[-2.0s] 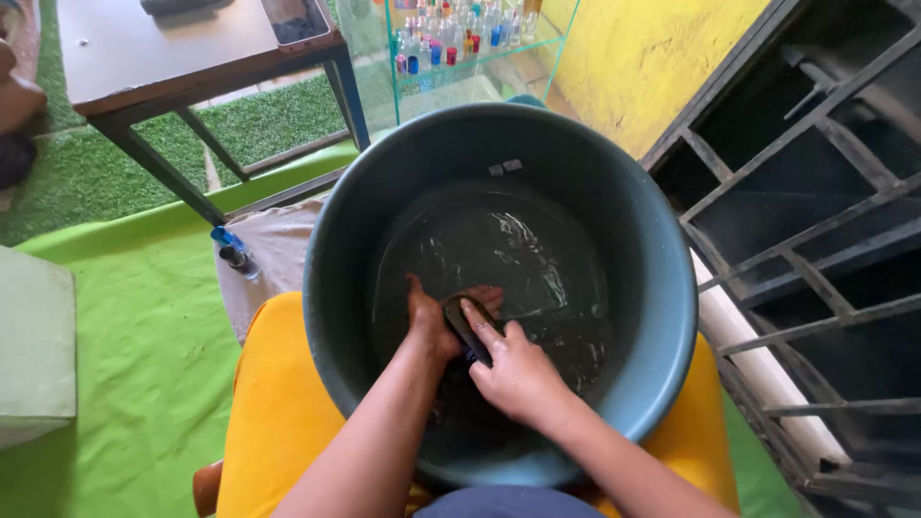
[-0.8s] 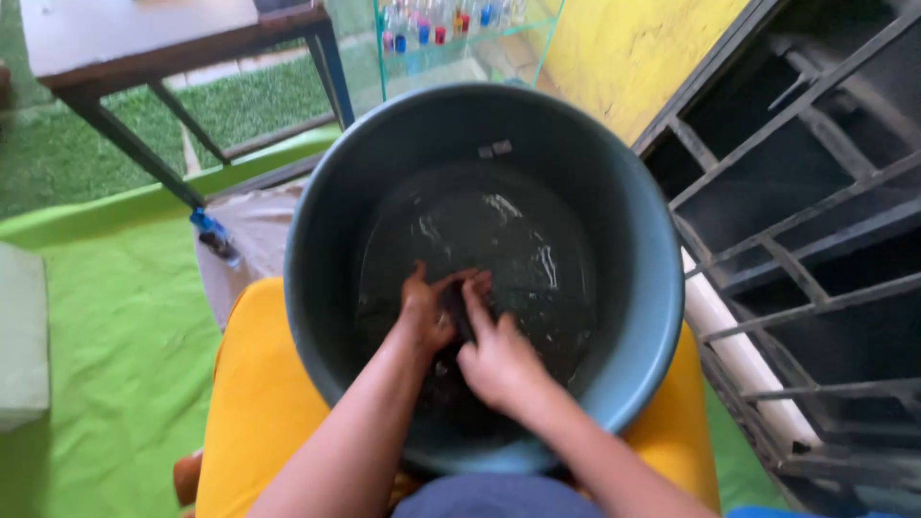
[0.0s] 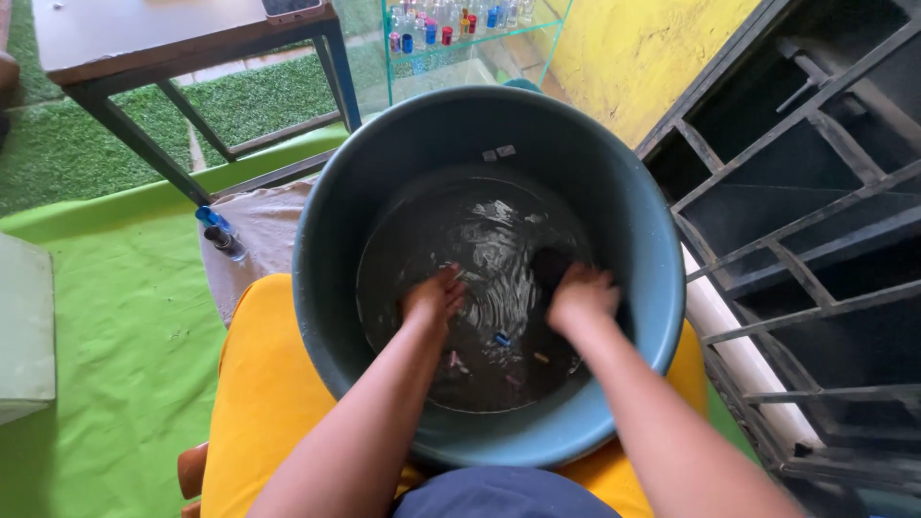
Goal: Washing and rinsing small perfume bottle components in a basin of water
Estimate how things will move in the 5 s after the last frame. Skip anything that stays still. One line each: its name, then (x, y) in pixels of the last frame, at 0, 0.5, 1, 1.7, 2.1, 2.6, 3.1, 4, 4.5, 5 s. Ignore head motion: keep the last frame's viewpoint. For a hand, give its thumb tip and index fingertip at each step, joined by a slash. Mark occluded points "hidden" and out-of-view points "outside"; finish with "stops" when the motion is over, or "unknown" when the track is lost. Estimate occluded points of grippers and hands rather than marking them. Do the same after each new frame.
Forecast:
black scrub brush with blue bristles: (555, 273) (495, 281) (460, 294) (471, 281) (455, 313) (490, 284) (461, 309) (475, 265) (452, 298) (452, 327)
left hand: (457, 264)/(457, 274) (461, 276)/(472, 276) (423, 244)/(474, 245) (421, 249)/(474, 270) (413, 253)/(477, 262) (441, 247)/(495, 265) (438, 256)/(475, 264) (437, 262)/(459, 262) (425, 254)/(465, 248) (424, 258)/(464, 253)
right hand: (556, 301)/(579, 274) (521, 304)/(503, 250) (452, 315)/(478, 262) (465, 287)/(473, 255) (447, 310)/(456, 272) (477, 282)/(498, 257) (457, 302)/(470, 266) (458, 287)/(473, 257) (444, 307)/(453, 263) (448, 329)/(448, 275)

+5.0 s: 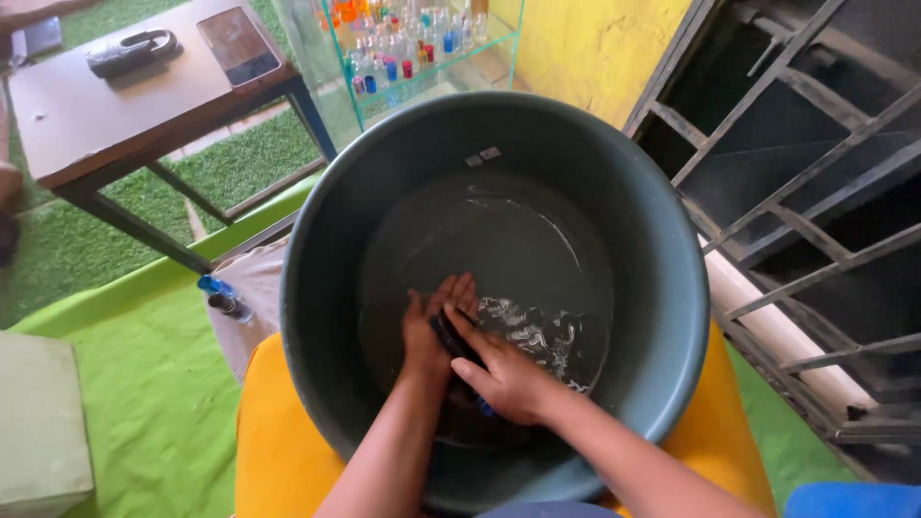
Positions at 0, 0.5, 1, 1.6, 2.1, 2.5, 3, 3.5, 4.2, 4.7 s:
black scrub brush with blue bristles: (459, 351) (509, 325) (495, 343) (553, 334) (560, 340) (530, 352) (540, 348) (544, 339) (576, 342) (553, 328)
left hand: (422, 285)/(462, 273) (462, 285)/(477, 275) (441, 304)/(437, 284) (500, 327)/(501, 322) (480, 308)/(483, 299) (472, 304)/(479, 292) (469, 297)/(481, 290) (475, 298)/(480, 293) (485, 287)/(499, 304) (463, 278)/(482, 307)
right hand: (455, 353)/(445, 299) (483, 306)/(493, 260) (468, 351)/(478, 298) (521, 323)/(499, 268) (525, 328)/(501, 270) (521, 326)/(486, 278) (528, 327)/(485, 281) (548, 320)/(493, 287) (508, 300)/(492, 291) (534, 324)/(495, 289)

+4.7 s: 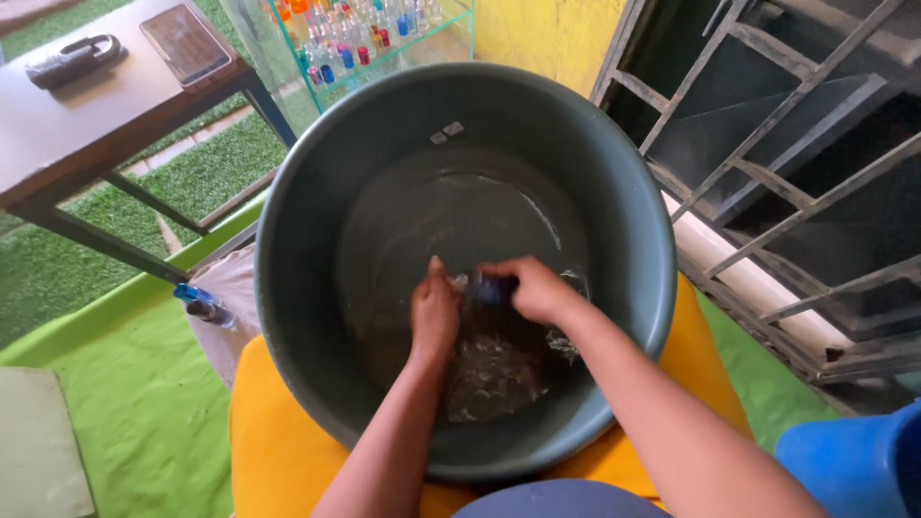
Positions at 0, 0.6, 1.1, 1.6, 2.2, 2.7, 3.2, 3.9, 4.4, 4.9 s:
black scrub brush with blue bristles: (495, 288) (493, 240) (507, 302) (507, 302) (507, 302) (507, 302) (507, 302) (512, 321) (494, 336) (461, 315)
small clear perfume vials with pink caps: hidden hidden hidden hidden (475, 309) (447, 294) (451, 294) (455, 295) (452, 293) (431, 268)
small gold-capped vial: (530, 376) (530, 376) (530, 376) hidden hidden (494, 311) hidden hidden hidden (531, 368)
small blue-capped vial: hidden hidden (509, 386) (490, 358) hidden hidden (500, 358) hidden hidden hidden
left hand: (436, 263)/(459, 289) (440, 275)/(428, 271) (443, 357)/(437, 359) (478, 358)/(479, 360) (474, 306)/(474, 298) (475, 297)/(461, 287) (453, 345)/(441, 354) (451, 289)/(455, 290) (454, 294)/(449, 284) (448, 262)/(453, 271)
right hand: (510, 301)/(469, 271) (519, 238)/(525, 230) (506, 359)/(531, 356) (498, 388)/(494, 376) (484, 314)/(478, 296) (491, 306)/(485, 308) (524, 349)/(520, 348) (528, 333)/(523, 295) (507, 348)/(514, 306) (481, 304)/(478, 258)

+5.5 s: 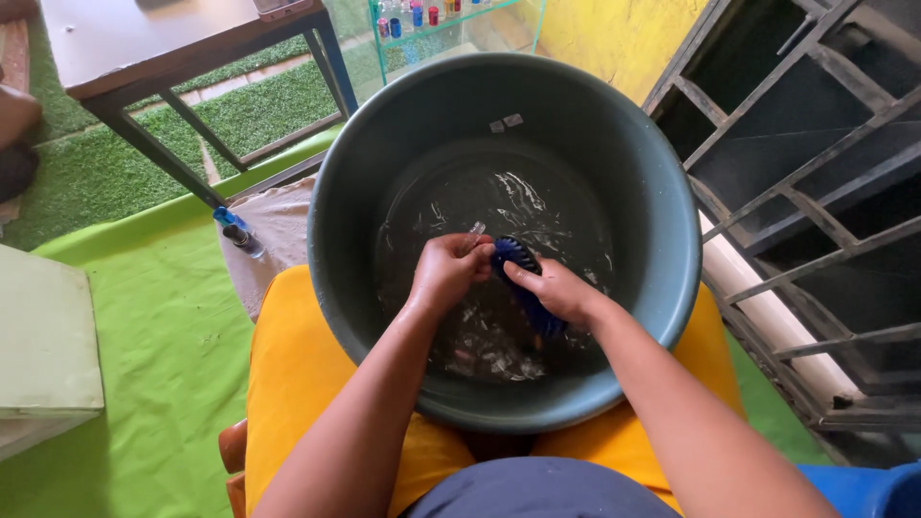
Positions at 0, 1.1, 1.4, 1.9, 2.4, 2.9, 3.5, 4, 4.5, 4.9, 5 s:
black scrub brush with blue bristles: (528, 286) (517, 261) (515, 272) (524, 301) (509, 266) (518, 260) (528, 287) (517, 252) (523, 237) (521, 252) (518, 251)
left hand: (490, 244)/(488, 240) (484, 240)/(482, 247) (487, 249)/(479, 232) (493, 253)/(484, 242) (487, 232)/(480, 255) (491, 240)/(486, 242) (497, 258)/(492, 260) (491, 242)/(488, 235) (479, 221)/(477, 229) (494, 248)/(492, 248) (496, 251)/(491, 246)
right hand: (498, 267)/(497, 277) (520, 285)/(500, 229) (497, 276)/(499, 250) (520, 251)/(501, 296) (508, 283)/(499, 234) (502, 277)/(501, 234) (509, 257)/(516, 279) (510, 260)/(508, 227) (521, 263)/(530, 204) (522, 276)/(515, 222) (517, 280)/(515, 221)

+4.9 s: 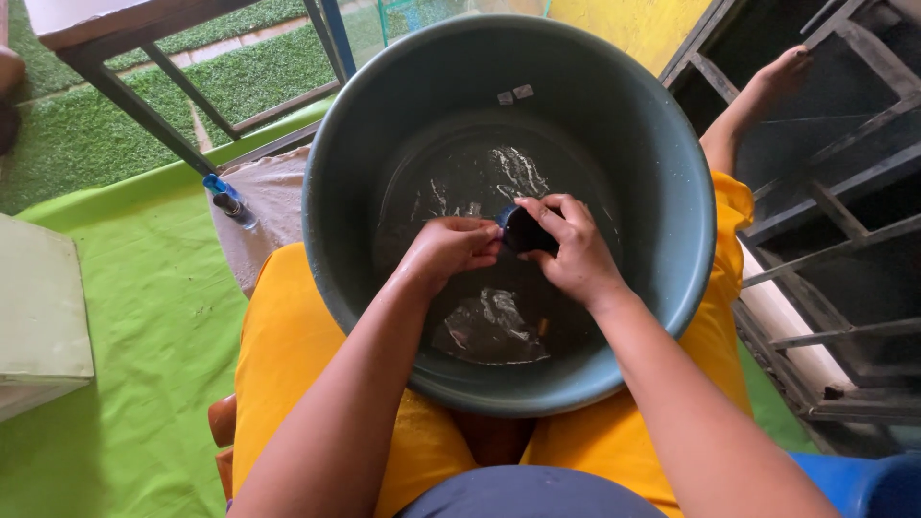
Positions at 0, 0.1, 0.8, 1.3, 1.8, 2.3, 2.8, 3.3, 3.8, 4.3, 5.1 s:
black scrub brush with blue bristles: (527, 232) (523, 231) (525, 257) (515, 247) (554, 237) stops
small clear perfume vials with pink caps: (476, 216) (477, 215) (498, 233) (480, 211) (444, 195) (445, 198) (448, 197) (477, 247) (454, 244) (434, 241) (506, 232)
small gold-capped vial: (543, 327) (543, 327) (543, 327) (543, 327) hidden hidden hidden hidden (494, 212) (473, 333) (473, 333)
left hand: (496, 228)/(493, 228) (498, 230)/(493, 225) (495, 235)/(501, 225) (505, 226)/(491, 221) (469, 199)/(458, 191) (471, 204)/(463, 197) (474, 203)/(467, 198) (481, 238)/(486, 246) (473, 249)/(487, 250) (443, 238)/(444, 244) (498, 239)/(508, 234)
right hand: (524, 258)/(519, 200) (519, 261)/(519, 200) (518, 234)/(508, 235) (519, 231)/(507, 218) (509, 285)/(506, 261) (522, 306)/(522, 305) (493, 354)/(494, 345) (539, 269)/(537, 255) (499, 220)/(490, 232) (575, 266)/(568, 262) (492, 238)/(505, 228)

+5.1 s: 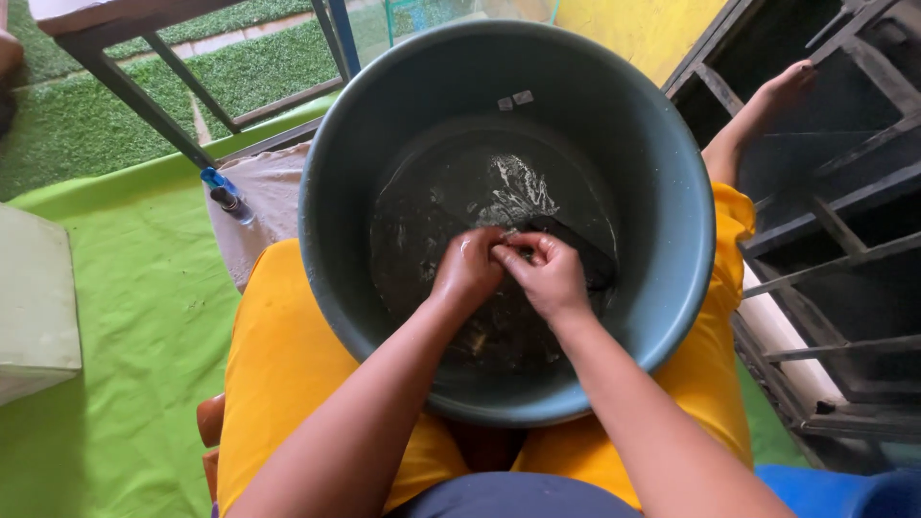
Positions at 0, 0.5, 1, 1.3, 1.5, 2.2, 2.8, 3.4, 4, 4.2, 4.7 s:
small clear perfume vials with pink caps: (511, 240) (557, 238) hidden hidden hidden hidden hidden hidden hidden hidden hidden
left hand: (502, 247)/(512, 242) (490, 242)/(486, 221) (465, 193)/(480, 228) (481, 203)/(487, 239) (483, 204)/(487, 240) (486, 206)/(490, 244) (488, 207)/(492, 244) (486, 210)/(489, 247) (484, 210)/(490, 248) stops
right hand: (496, 246)/(510, 236) (555, 223)/(552, 232) (516, 288)/(520, 273) (522, 294)/(522, 278) stops

